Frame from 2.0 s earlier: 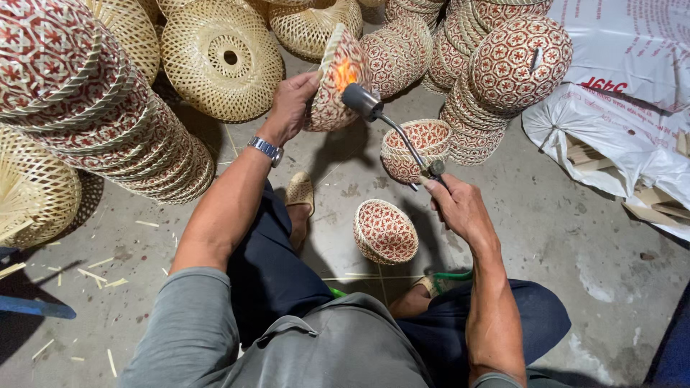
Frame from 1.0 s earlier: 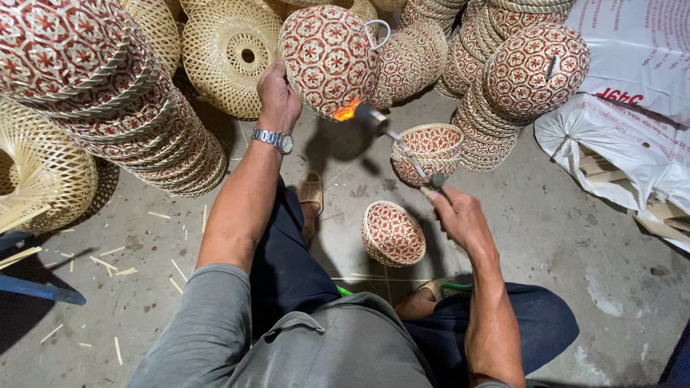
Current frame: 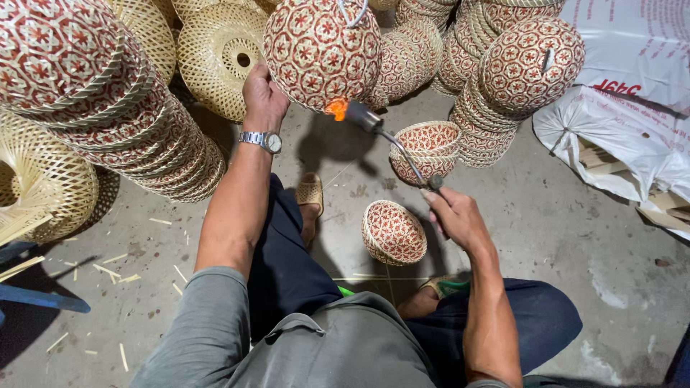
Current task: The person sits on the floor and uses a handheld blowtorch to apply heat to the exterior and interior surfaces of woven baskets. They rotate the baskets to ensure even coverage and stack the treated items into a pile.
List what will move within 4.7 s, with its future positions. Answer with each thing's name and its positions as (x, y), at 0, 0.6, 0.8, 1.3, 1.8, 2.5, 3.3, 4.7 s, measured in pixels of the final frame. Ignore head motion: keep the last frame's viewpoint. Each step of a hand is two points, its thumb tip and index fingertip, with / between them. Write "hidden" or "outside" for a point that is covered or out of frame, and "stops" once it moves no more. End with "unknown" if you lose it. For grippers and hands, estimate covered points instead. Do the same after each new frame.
handheld blowtorch: (400, 148) (454, 119) (450, 115) (403, 143) (426, 125) (464, 102) (421, 65) (485, 69)
red-patterned woven basket: (322, 54) (339, 85) (340, 100) (338, 88) (319, 53) (353, 54) (372, 69) (394, 105)
left hand: (269, 57)/(278, 37) (289, 50)/(297, 50) (311, 66)/(319, 68) (310, 59)/(315, 51) (334, 103)/(336, 103) (349, 129)/(353, 122) (359, 142)/(360, 137) (343, 114)/(349, 118)
right hand: (429, 194)/(432, 213) (482, 164)/(483, 187) (478, 158)/(486, 185) (441, 185)/(451, 196) (456, 172)/(465, 186) (482, 145)/(491, 172) (448, 117)/(459, 119) (478, 136)/(475, 150)

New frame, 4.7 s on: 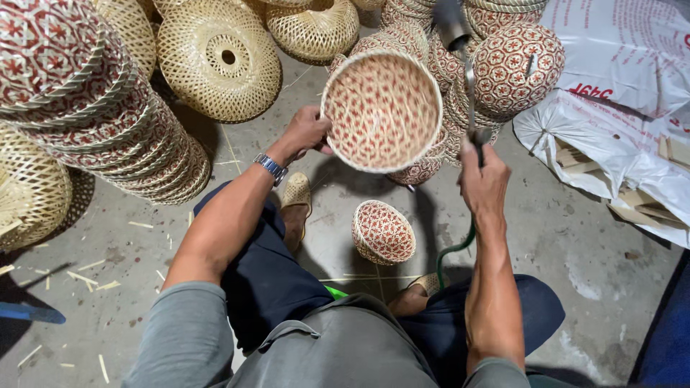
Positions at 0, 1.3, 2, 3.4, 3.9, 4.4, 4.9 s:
handheld blowtorch: (470, 78) (386, 142) (443, 104) (407, 113) (407, 126) (407, 97) (394, 87)
red-patterned woven basket: (382, 111) (330, 47) (337, 53) (368, 69) (359, 54) (374, 63) (379, 75)
left hand: (332, 120)/(337, 123) (301, 87)/(291, 70) (304, 89)/(304, 83) (324, 103)/(319, 82) (315, 92)/(303, 67) (327, 99)/(332, 88) (333, 100)/(338, 98)
right hand: (465, 142)/(461, 156) (412, 190)/(424, 189) (453, 162)/(468, 171) (419, 154)/(434, 161) (427, 168)/(447, 174) (423, 148)/(437, 159) (415, 143)/(422, 138)

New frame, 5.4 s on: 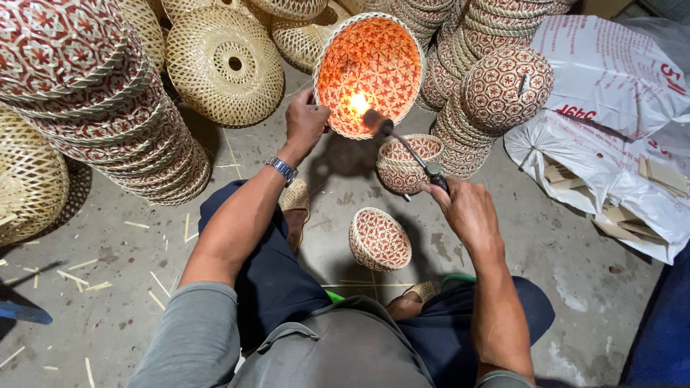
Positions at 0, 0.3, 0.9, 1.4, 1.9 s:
handheld blowtorch: (406, 145) (418, 114) (444, 128) (474, 123) (471, 126)
red-patterned woven basket: (369, 75) (370, 88) (369, 179) (389, 128) outside
left hand: (326, 101)/(324, 89) (328, 108)/(309, 77) (351, 189)/(350, 181) (352, 152)/(350, 143) outside
right hand: (427, 188)/(448, 194) (428, 162)/(443, 167) (456, 181)/(462, 193) (476, 185)/(476, 195) (473, 183)/(472, 194)

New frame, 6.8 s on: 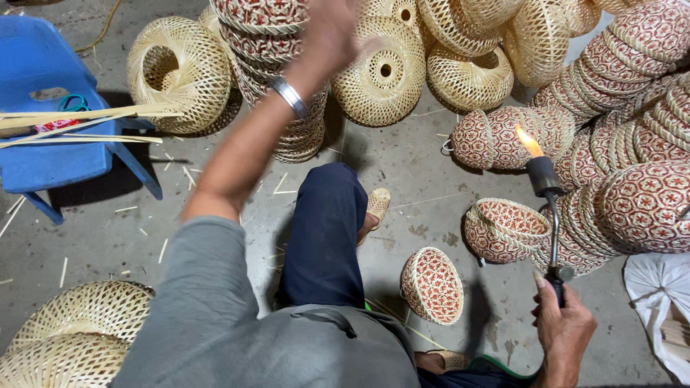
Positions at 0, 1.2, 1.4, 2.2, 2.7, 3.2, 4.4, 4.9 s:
handheld blowtorch: (555, 221) (585, 264) (581, 264) (502, 233) (505, 234) (538, 240) (502, 234) (513, 207)
red-patterned woven basket: (432, 286) (463, 221) (492, 176) (468, 119) (464, 109) (464, 113) (451, 136) (453, 138)
left hand: (399, 72)/(381, 36) (455, 228)/(456, 215) (482, 161)/(474, 159) (419, 78)/(429, 86) (411, 71)/(430, 77) (411, 63)/(426, 67) (426, 84)/(409, 98) (443, 97)/(421, 110)
right hand: (542, 280)/(542, 289) (557, 319)/(556, 323) (554, 317)/(554, 322) (504, 301)/(508, 308) (504, 293)/(503, 308) (536, 302)/(526, 322) (519, 292)/(517, 312) (529, 271)/(528, 289)

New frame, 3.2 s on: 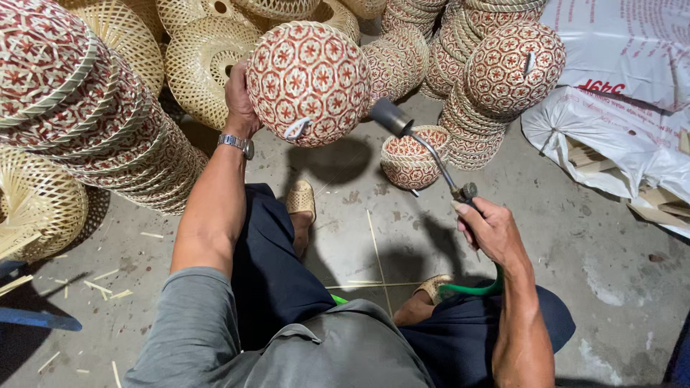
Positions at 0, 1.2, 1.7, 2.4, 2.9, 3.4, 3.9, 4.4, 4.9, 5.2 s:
handheld blowtorch: (433, 153) (407, 164) (401, 138) (414, 130) (403, 123) (410, 106) (395, 98) (374, 120) (364, 130) (374, 126)
red-patterned woven basket: (308, 83) (308, 110) (307, 114) (308, 109) (304, 77) (303, 41) (294, 42) (302, 55) (264, 57) (268, 61)
left hand: (243, 59)/(261, 55) (268, 72)/(263, 92) (289, 76)/(279, 97) (283, 76)/(281, 95) (286, 77)/(293, 73) (291, 79)/(294, 71) (296, 80)/(298, 73) (283, 75)/(287, 64) (235, 72)/(245, 60) (230, 74)/(240, 60)
right hand: (458, 204)/(461, 224) (443, 204)/(452, 219) (440, 184)/(448, 197) (439, 173)/(448, 188) (434, 167)/(444, 180) (434, 159)/(441, 174) (422, 152)/(427, 165) (404, 166)/(411, 166) (391, 181)/(399, 181) (396, 177)/(403, 178)

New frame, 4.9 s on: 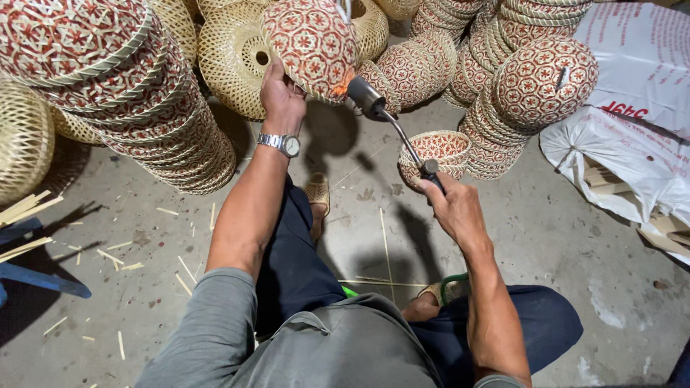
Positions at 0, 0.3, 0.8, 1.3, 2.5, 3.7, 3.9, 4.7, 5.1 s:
handheld blowtorch: (399, 130) (408, 128) (425, 107) (452, 114) (417, 148) (456, 113) (455, 119) (474, 95) (431, 82)
red-patterned woven basket: (310, 47) (313, 52) (325, 49) (335, 49) (329, 43) (368, 88) (362, 88) (372, 67) (390, 82)
left hand: (274, 58)/(284, 48) (268, 60)/(279, 48) (271, 54)/(282, 42) (277, 43)/(288, 44) (268, 59)/(287, 44) (349, 76)/(357, 75) (358, 94)/(361, 80) (371, 139)/(371, 135) (386, 151)/(380, 148)
right hand: (420, 184)/(426, 185) (425, 180)/(430, 182) (445, 163)/(447, 168) (468, 169)/(473, 184) (451, 196)/(454, 211) (486, 161)/(489, 178) (481, 168)/(487, 184) (487, 143)/(499, 152) (452, 130)/(459, 135)

